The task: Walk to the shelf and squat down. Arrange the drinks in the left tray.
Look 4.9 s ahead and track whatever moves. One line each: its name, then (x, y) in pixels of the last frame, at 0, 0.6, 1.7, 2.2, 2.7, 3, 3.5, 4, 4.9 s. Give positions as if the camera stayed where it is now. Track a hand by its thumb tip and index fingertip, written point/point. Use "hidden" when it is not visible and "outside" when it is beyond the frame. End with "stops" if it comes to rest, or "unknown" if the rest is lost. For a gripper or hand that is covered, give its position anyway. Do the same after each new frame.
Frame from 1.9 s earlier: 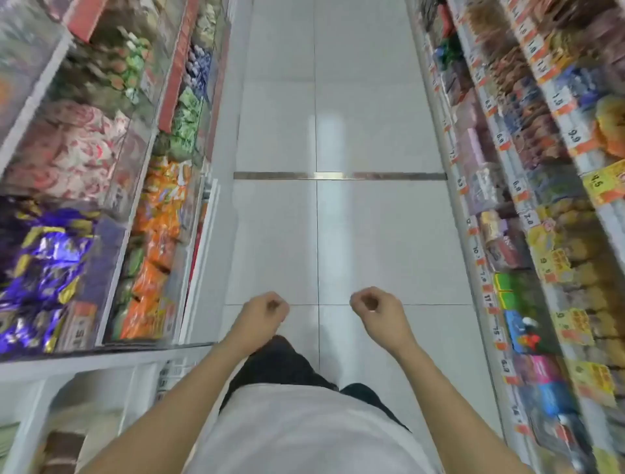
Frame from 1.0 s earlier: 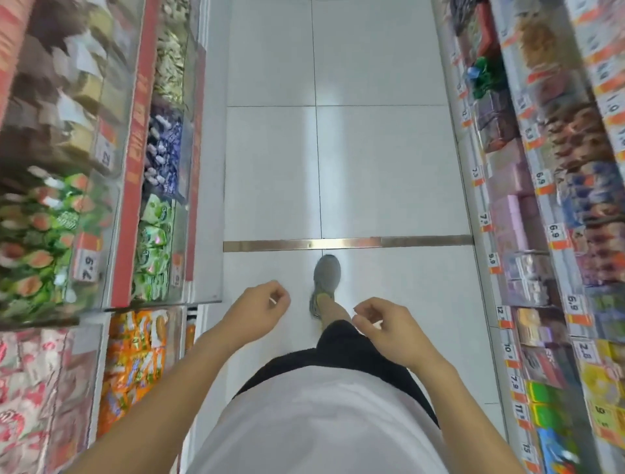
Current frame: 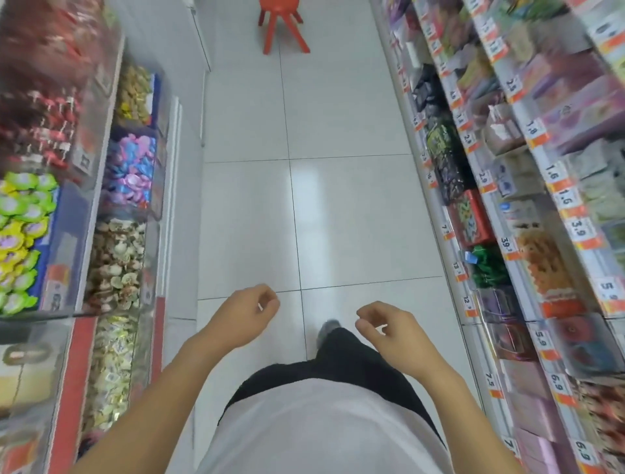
left hand: (276, 300)/(277, 306) (295, 89)/(296, 96) outside outside outside outside outside outside outside
right hand: (358, 321)/(358, 320) (336, 52)/(334, 57) outside outside outside outside outside outside outside

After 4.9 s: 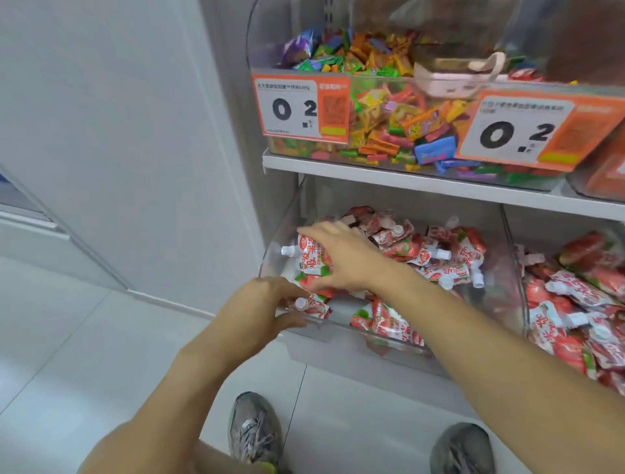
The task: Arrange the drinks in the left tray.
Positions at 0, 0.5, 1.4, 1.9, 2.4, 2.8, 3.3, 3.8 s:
red and white spouted drink pouch: (314, 283) (314, 283) (307, 290) (305, 275) (300, 288) (306, 294) stops
red and white spouted drink pouch: (312, 254) (344, 238) (344, 238) (344, 238) (344, 238) (335, 267) (334, 260) (350, 228)
red and white spouted drink pouch: hidden (386, 223) (408, 243) stops
left hand: (309, 321)/(312, 304) (319, 306)/(314, 303) (310, 308)/(310, 297) (303, 303)/(292, 293) (311, 316)/(273, 265) (303, 284)/(272, 239) (347, 274)/(337, 246) (295, 255)/(288, 223)
right hand: (308, 287)/(300, 226) (376, 242)/(395, 215) (298, 292)/(294, 280) (316, 284)/(303, 255) (314, 292)/(311, 283) (336, 292)/(318, 271) (341, 271)/(345, 238) (355, 240)/(354, 232)

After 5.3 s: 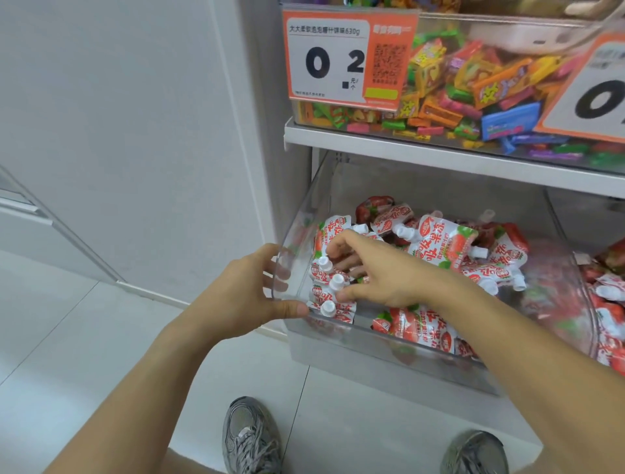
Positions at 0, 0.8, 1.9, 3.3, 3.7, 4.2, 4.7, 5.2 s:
red and white spouted drink pouch: (331, 235) (335, 231) (258, 208) (257, 216) (255, 217) (258, 209) (326, 240) (330, 239)
red and white spouted drink pouch: (364, 268) (364, 268) (329, 246) (327, 259) stops
red and white spouted drink pouch: hidden hidden (357, 273) (357, 273) (353, 278) (354, 278) (369, 285) (369, 285)
left hand: (312, 311)/(295, 250) (315, 264)/(286, 221) (276, 212)/(261, 210) (279, 221)/(259, 213) (276, 223)/(257, 215) (282, 212)/(260, 204) (339, 253)/(335, 223) (295, 256)/(297, 240)
right hand: (334, 296)/(326, 260) (340, 240)/(339, 217) (332, 262)/(324, 233) (358, 259)/(339, 253) (357, 302)/(331, 253) (327, 302)/(334, 243) (329, 267)/(314, 213) (328, 243)/(335, 240)

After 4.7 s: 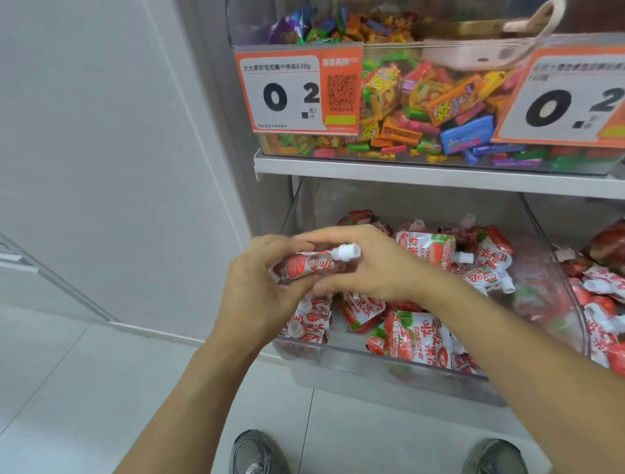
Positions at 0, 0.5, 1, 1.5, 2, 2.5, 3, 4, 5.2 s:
red and white spouted drink pouch: (308, 265) (316, 260) (320, 269) (318, 255) stops
red and white spouted drink pouch: (357, 219) (357, 219) (357, 219) (357, 219) (357, 219) (341, 240) (322, 229) (319, 243) (319, 243)
red and white spouted drink pouch: (358, 239) (358, 239) (358, 239) (358, 239) (358, 239) (358, 239) (358, 239) (344, 251) (323, 227)
left hand: (321, 276)/(315, 247) (279, 283)/(280, 267) (285, 266)/(282, 273) (279, 271)/(281, 269) (278, 271)/(281, 271) (276, 271)/(278, 270) (278, 271)/(280, 267) (281, 277)/(277, 269) (288, 268)/(275, 263)
right hand: (313, 292)/(293, 238) (313, 264)/(321, 260) (327, 263)/(318, 243) (330, 260)/(308, 246) (328, 221)/(326, 211) (337, 244)/(342, 233) (325, 238)/(324, 217) (345, 254)/(344, 239) (331, 233)/(350, 231)

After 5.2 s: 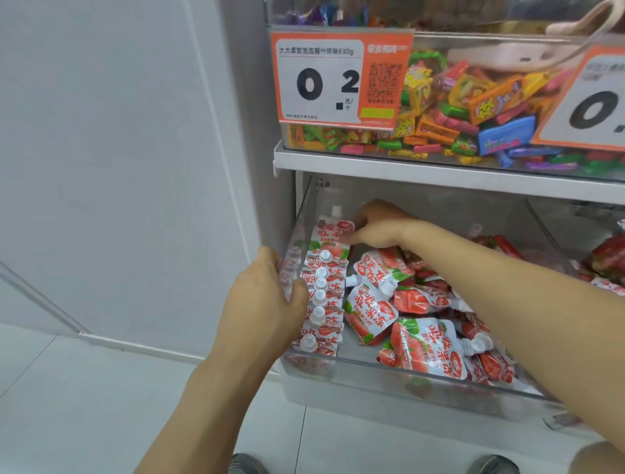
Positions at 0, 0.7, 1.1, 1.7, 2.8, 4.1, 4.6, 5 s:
red and white spouted drink pouch: hidden hidden hidden hidden (346, 227) (333, 226) stops
left hand: (302, 272)/(288, 267) (301, 271)/(288, 268) (304, 271)/(291, 267) (287, 270)/(288, 270) (289, 274)/(289, 268) (281, 276)/(283, 261) (278, 277)/(284, 267) (295, 259)/(280, 238)
right hand: (338, 238)/(357, 238) (333, 250)/(331, 226) (339, 247)/(318, 228) (343, 249)/(346, 238) (362, 217)/(352, 216) (334, 223)/(333, 220) (336, 231)/(336, 238) (380, 261)/(374, 251)

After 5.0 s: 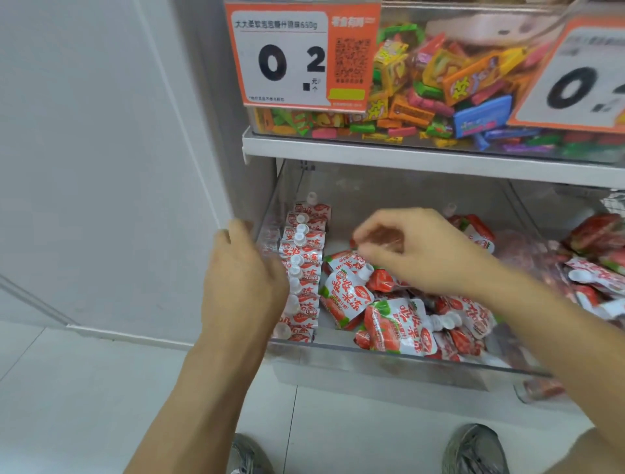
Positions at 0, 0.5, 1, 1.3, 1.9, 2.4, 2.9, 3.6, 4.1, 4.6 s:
red and white spouted drink pouch: (346, 295) (361, 296) (360, 288) (355, 298) (364, 297) (376, 295) (389, 305) (306, 270) (322, 272) (316, 266)
red and white spouted drink pouch: (399, 326) (401, 319) (406, 326) (391, 326) (428, 284) (399, 321) (393, 335) stops
left hand: (271, 249)/(255, 227) (371, 288)/(387, 249) (369, 284)/(361, 273) (363, 299)/(357, 292) (384, 269)/(361, 279) (406, 263)/(398, 294) (412, 330)/(404, 305) (340, 291)/(313, 254) (358, 294)/(329, 256) (349, 288)/(322, 257)
right hand: (357, 247)/(352, 237) (405, 329)/(384, 255) (420, 318)/(407, 287) (392, 343)/(369, 282) (419, 337)/(421, 258) (409, 351)/(401, 288) (404, 293)/(427, 270) (373, 298)/(360, 275) (390, 249)/(387, 236) (376, 264)/(360, 256)

